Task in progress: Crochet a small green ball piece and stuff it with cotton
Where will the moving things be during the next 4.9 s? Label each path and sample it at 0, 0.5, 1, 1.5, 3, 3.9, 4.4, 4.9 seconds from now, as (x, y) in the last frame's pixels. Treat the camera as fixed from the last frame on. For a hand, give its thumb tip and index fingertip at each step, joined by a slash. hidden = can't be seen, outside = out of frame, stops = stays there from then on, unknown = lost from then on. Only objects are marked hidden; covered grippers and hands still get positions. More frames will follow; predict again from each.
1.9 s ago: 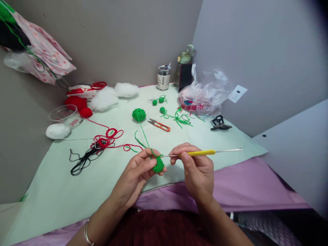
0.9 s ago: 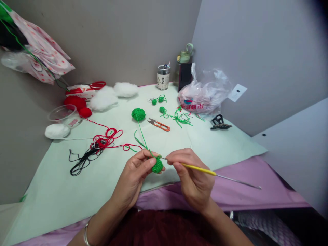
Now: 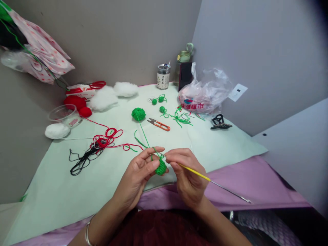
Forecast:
yellow-handled crochet hook: (197, 174) (201, 156) (201, 160) (199, 166) (190, 148) (189, 178) (201, 153) (174, 191)
small green crochet piece: (160, 167) (159, 167) (158, 166) (159, 167) (161, 163) (156, 163) (160, 164) (155, 161)
left hand: (162, 158)/(164, 151) (162, 158)/(160, 158) (160, 158)/(159, 158) (162, 158)/(161, 157) (162, 162)/(159, 141) (161, 163)/(157, 145) (163, 159)/(162, 143) (164, 159)/(163, 144)
right hand: (171, 162)/(164, 160) (179, 152)/(172, 153) (178, 157)/(170, 158) (175, 160)/(168, 159) (177, 149)/(171, 153) (167, 167)/(159, 168) (181, 154)/(172, 158) (163, 168)/(154, 163)

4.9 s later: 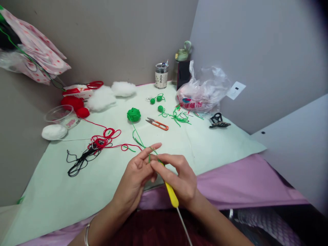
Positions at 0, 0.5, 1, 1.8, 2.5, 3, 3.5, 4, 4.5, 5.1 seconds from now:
yellow-handled crochet hook: (171, 192) (191, 154) (191, 149) (193, 172) (193, 155) (188, 175) (186, 152) (188, 155) (234, 98) (148, 128)
small green crochet piece: (152, 161) (162, 164) (157, 166) (154, 165) (161, 165) (156, 164) (159, 162) (163, 178) (127, 167) (112, 126)
left hand: (161, 159)/(160, 144) (161, 162)/(161, 147) (162, 165)/(161, 147) (159, 163)/(158, 149) (162, 161)/(162, 146) (159, 156)/(162, 147) (162, 160)/(159, 154) (169, 174)/(164, 160) (134, 153)/(134, 155) (113, 118)/(115, 121)
right hand: (161, 168)/(151, 164) (169, 153)/(162, 156) (176, 153)/(168, 159) (170, 168)/(161, 168) (173, 154)/(166, 157) (167, 160)/(158, 158) (169, 153)/(160, 155) (169, 149)/(161, 150) (220, 91)/(214, 82) (131, 121)/(129, 109)

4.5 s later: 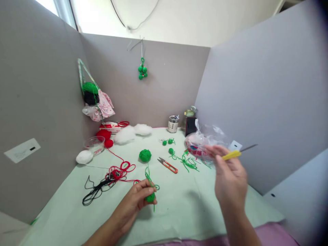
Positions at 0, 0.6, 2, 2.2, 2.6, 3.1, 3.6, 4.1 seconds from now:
yellow-handled crochet hook: (231, 156) (159, 168) stops
small green crochet piece: (150, 197) (143, 163) (149, 130) (149, 131) (148, 130) (151, 131) (153, 129) hidden
left hand: (158, 186)/(155, 189) (149, 158)/(147, 159) (150, 132)/(149, 136) (148, 131)/(147, 136) (149, 132)/(147, 135) (146, 130)/(146, 127) (159, 157)/(168, 153) unknown
right hand: (213, 154)/(210, 148) (158, 162)/(156, 152) (151, 136)/(152, 135) (151, 136)/(151, 137) (151, 135)/(151, 135) (153, 134)/(153, 136) (155, 132)/(155, 135) (144, 144)/(142, 149)

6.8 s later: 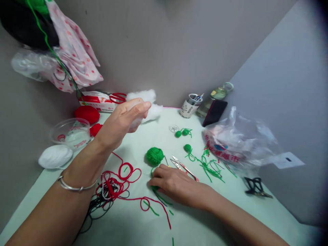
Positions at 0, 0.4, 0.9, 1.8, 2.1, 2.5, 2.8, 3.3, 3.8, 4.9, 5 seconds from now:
small green crochet piece: (155, 186) (173, 158) (139, 191) hidden hidden hidden hidden hidden hidden hidden (136, 197)
large white cotton wad: (150, 113) (148, 111) (148, 111) (148, 112) (148, 111) (147, 109) (150, 105) (150, 105) (148, 108) (151, 111) (151, 111)
small white cotton tuft: hidden hidden hidden hidden (128, 124) (125, 127) (118, 110) (127, 122) (129, 123) (126, 119) (131, 122)
left hand: (151, 103)/(143, 119) (157, 131)/(164, 130) (128, 123)/(129, 126) (134, 119)/(133, 115) (134, 117)/(133, 114) (139, 117)/(134, 122) (126, 99)/(120, 105) (129, 124)/(129, 119) (131, 124)/(134, 121) (137, 111)/(145, 99) (145, 115)/(155, 103)
right hand: (158, 188)/(149, 191) (173, 161)/(165, 160) (145, 125)/(138, 120) (131, 125)/(132, 119) (132, 122)/(133, 117) (131, 122)/(132, 117) (135, 115)/(132, 106) (139, 122)/(132, 116) (130, 121)/(131, 121) unknown

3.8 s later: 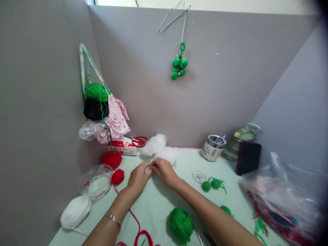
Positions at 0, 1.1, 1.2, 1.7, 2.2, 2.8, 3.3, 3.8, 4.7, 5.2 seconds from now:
small green crochet piece: hidden hidden outside outside (201, 237) outside (211, 221) (219, 223) (211, 218) (202, 218)
small white cotton tuft: (148, 169) (150, 180) (155, 185) (165, 200) (193, 226) (190, 222) (200, 213) (242, 227) (211, 236) (205, 233)
left hand: (150, 171)/(153, 167) (162, 172)/(168, 157) (170, 179)/(178, 162) (189, 217)/(184, 220) outside/(213, 245) (198, 228)/(196, 226) (222, 226)/(219, 208) (250, 238)/outside (226, 236)/(220, 225) (211, 232)/(209, 228)

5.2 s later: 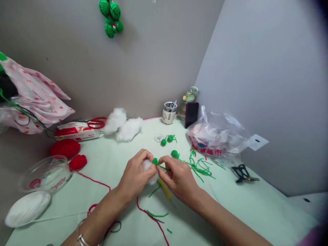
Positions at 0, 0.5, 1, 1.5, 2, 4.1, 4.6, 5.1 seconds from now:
small green crochet piece: (155, 162) (155, 162) (159, 163) (160, 162) (158, 163) (160, 182) (153, 161) (153, 162)
small white cotton tuft: (149, 168) (152, 175) (153, 172) (154, 176) (157, 176) (154, 192) (149, 176) (149, 176)
clear plastic bowl: (46, 175) (46, 175) (46, 175) (46, 175) (46, 175) (220, 120) (216, 123) hidden
left hand: (153, 166)/(152, 164) (156, 160)/(151, 160) (161, 165)/(156, 164) (159, 160)/(156, 163) (161, 165)/(156, 166) (157, 188)/(157, 183) (156, 163)/(149, 163) (154, 164)/(148, 164)
right hand: (159, 167)/(159, 171) (160, 170)/(159, 172) (161, 166)/(166, 171) (163, 168)/(167, 173) (163, 168)/(163, 173) (224, 127)/(221, 123) (214, 121)/(214, 118) (207, 128)/(212, 129)

